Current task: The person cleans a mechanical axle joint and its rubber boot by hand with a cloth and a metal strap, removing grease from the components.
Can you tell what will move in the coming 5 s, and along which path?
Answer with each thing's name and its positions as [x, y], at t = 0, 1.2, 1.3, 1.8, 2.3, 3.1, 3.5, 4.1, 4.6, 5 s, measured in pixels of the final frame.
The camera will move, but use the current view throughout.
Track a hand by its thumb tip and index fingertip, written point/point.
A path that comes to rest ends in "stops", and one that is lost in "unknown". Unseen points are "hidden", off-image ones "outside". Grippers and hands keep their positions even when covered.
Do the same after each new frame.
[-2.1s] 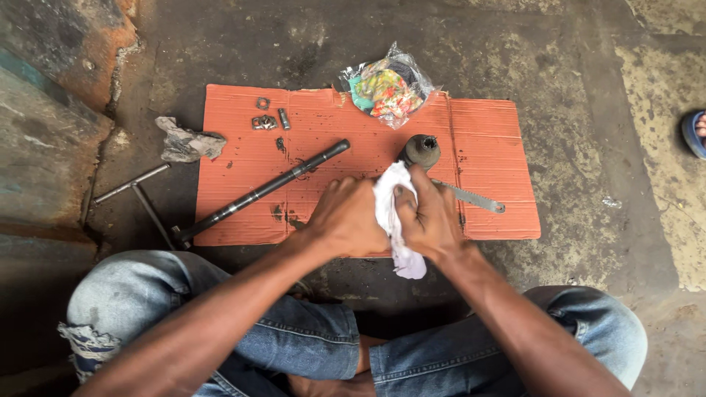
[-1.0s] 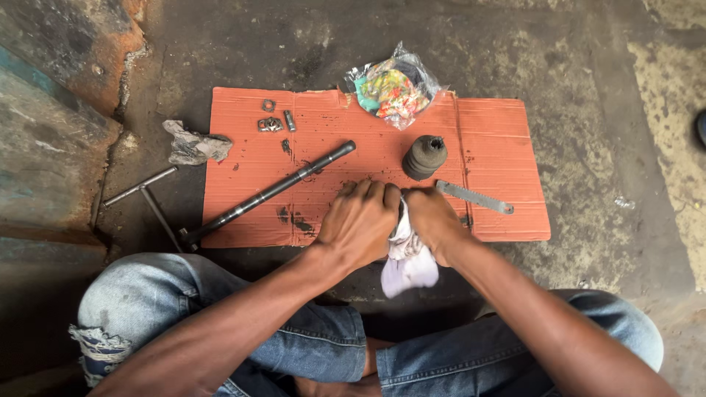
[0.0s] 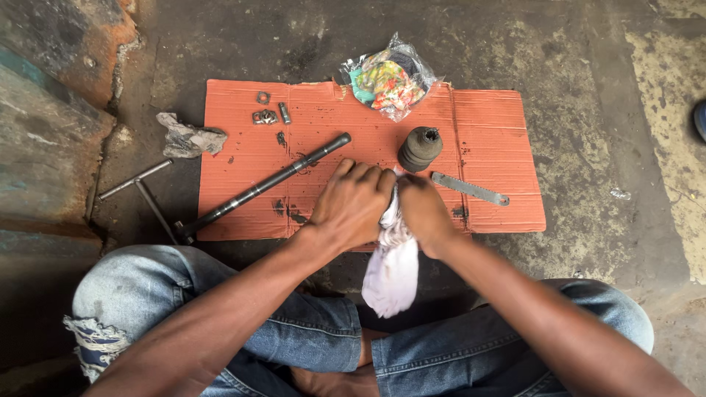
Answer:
white cloth rag: [392, 259] [479, 228] [458, 216] [412, 184] [400, 198] [398, 173] [429, 213] [405, 213] [458, 264] [458, 264]
black ribbed rubber boot: hidden [359, 177] [365, 184] [384, 209] [374, 198] [358, 181] [351, 161] [362, 182] [345, 170] [343, 171]
left hand: [375, 206]/[382, 173] [384, 215]/[370, 166] [387, 225]/[376, 179] [381, 220]/[382, 183] [394, 207]/[386, 181] [359, 154]/[373, 166] [318, 129]/[366, 150] [353, 160]/[384, 170] [353, 153]/[356, 157] [353, 154]/[358, 163]
right hand: [402, 182]/[387, 187] [458, 210]/[448, 184] [454, 230]/[423, 170] [393, 185]/[400, 166] [390, 211]/[389, 167] [404, 194]/[404, 167] [449, 207]/[435, 181] [425, 177]/[420, 155] [442, 168]/[459, 130] [437, 162]/[428, 153]

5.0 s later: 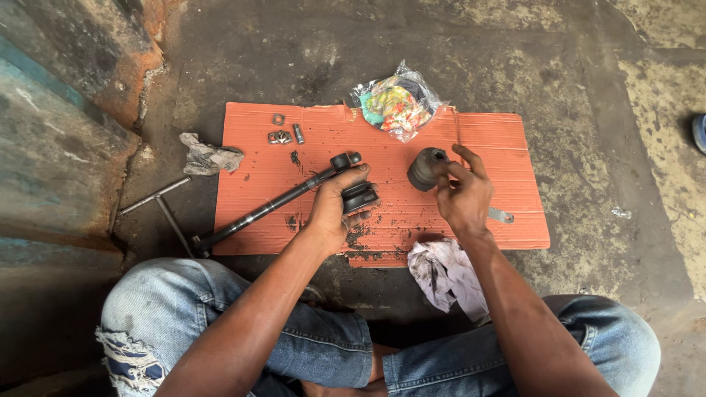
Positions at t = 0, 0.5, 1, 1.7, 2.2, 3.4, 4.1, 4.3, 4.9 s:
black ribbed rubber boot: [354, 185] [377, 194] [377, 191] [375, 197] [371, 191] [372, 192] [373, 190] [376, 194] [357, 191]
left hand: [364, 169]/[368, 177] [386, 175]/[384, 176] [395, 183]/[378, 180] [381, 180]/[372, 177] [349, 166]/[364, 166] [365, 170]/[374, 175] [363, 170]/[369, 175] [362, 166]/[375, 178] [331, 162]/[357, 159]
right hand: [444, 176]/[435, 167] [402, 227]/[405, 182] [387, 227]/[390, 190] [398, 225]/[390, 189] [433, 203]/[424, 176] [378, 222]/[393, 183] [378, 213]/[389, 189] [374, 215]/[391, 200] [373, 243]/[362, 204]

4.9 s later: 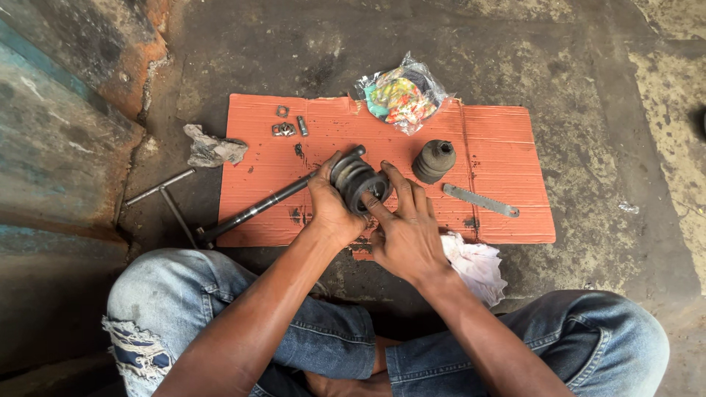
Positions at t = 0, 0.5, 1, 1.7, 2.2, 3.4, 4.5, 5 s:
black ribbed rubber boot: [360, 184] [353, 184] [372, 192] [373, 187] [364, 186] [379, 182] [374, 190] [382, 188]
left hand: [334, 155]/[360, 152] [335, 156]/[354, 154] [378, 167]/[368, 161] [369, 164]/[360, 170] [363, 160]/[354, 173] [371, 165]/[369, 171] [376, 164]/[369, 171] [382, 175]/[378, 171]
right hand: [375, 236]/[365, 197] [412, 228]/[403, 189] [381, 233]/[392, 180] [401, 212]/[398, 176] [389, 228]/[373, 207] [402, 223]/[400, 177] [390, 234]/[392, 180] [404, 221]/[399, 172]

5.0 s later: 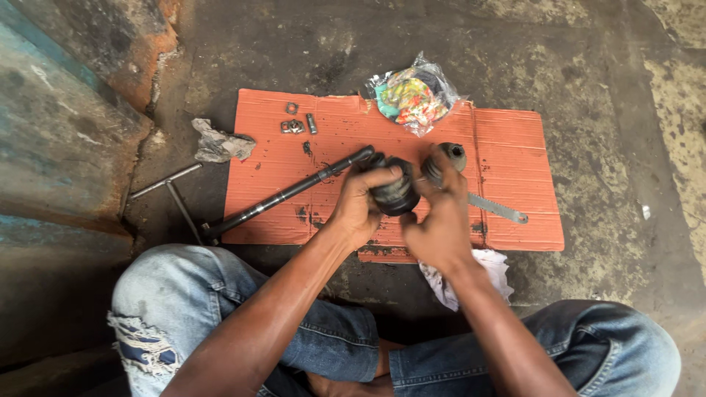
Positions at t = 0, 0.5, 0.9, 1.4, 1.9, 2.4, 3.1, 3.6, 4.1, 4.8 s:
black ribbed rubber boot: [390, 185] [377, 191] [374, 186] [377, 193] [382, 188] [378, 184] [382, 187] [376, 180] [380, 182] [387, 172]
left hand: [391, 171]/[387, 168] [384, 167]/[377, 177] [380, 166]/[373, 179] [366, 168]/[394, 176] [360, 153]/[373, 167] [357, 144]/[378, 159] [381, 163]/[380, 155] [375, 155]/[373, 158] [364, 159]/[374, 166] [373, 157]/[378, 157]
right hand: [411, 219]/[408, 170] [378, 229]/[392, 189] [383, 229]/[386, 197] [386, 225]/[383, 200] [439, 209]/[431, 179] [401, 243]/[375, 205] [401, 231]/[398, 186] [372, 237]/[384, 192] [390, 229]/[383, 186] [386, 221]/[394, 172]

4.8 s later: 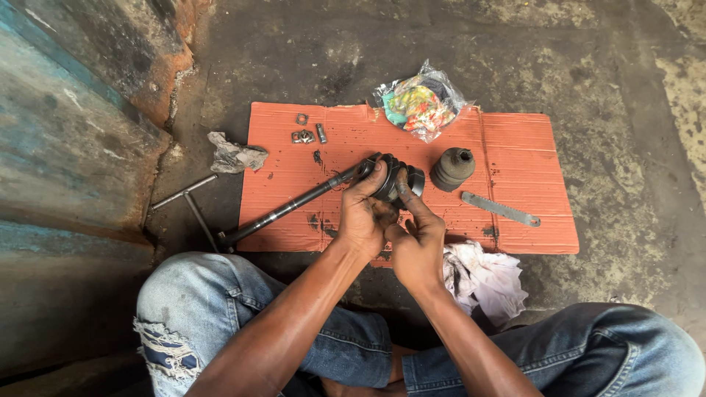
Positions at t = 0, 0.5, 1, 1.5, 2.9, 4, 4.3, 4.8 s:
white cloth rag: [481, 279] [481, 279] [481, 279] [481, 279] [481, 279] [425, 161] [458, 159] [407, 176]
black ribbed rubber boot: [392, 180] [393, 181] [380, 176] [386, 185] [392, 181] [397, 207] [399, 216] [399, 216]
left hand: [377, 166]/[382, 166] [365, 160]/[378, 166] [342, 151]/[372, 158] [355, 157]/[373, 167] [382, 161]/[380, 163] [383, 171]/[427, 169] [333, 142]/[416, 157] [349, 166]/[414, 171]
right hand: [392, 227]/[399, 179] [385, 223]/[387, 191] [423, 222]/[428, 196] [417, 237]/[405, 201] [413, 240]/[409, 191] [428, 172]/[457, 137] [470, 145]/[479, 99] [416, 181]/[437, 116]

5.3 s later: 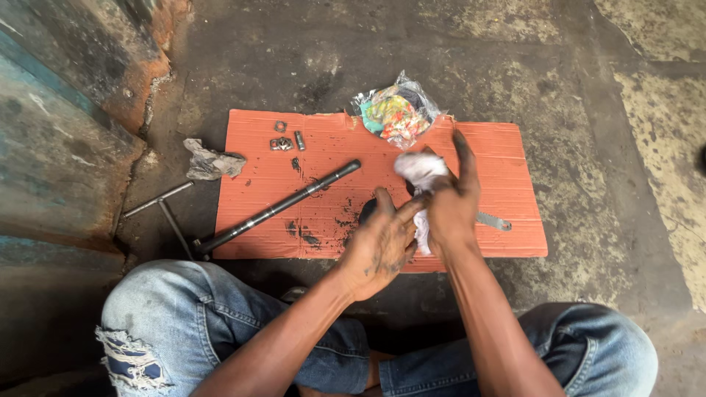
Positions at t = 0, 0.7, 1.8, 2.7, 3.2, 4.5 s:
white cloth rag: [421, 187] [368, 207] [385, 175] [481, 147] [384, 190] [391, 192]
left hand: [375, 192]/[426, 201] [358, 155]/[372, 146] [377, 123]/[377, 161] [390, 232]/[377, 204] [370, 190]/[372, 180] [372, 191]/[369, 171]
right hand: [436, 184]/[455, 137] [357, 238]/[375, 191] [395, 204]/[412, 184] [475, 163]/[475, 162] [387, 222]/[384, 208] [390, 211]/[382, 209]

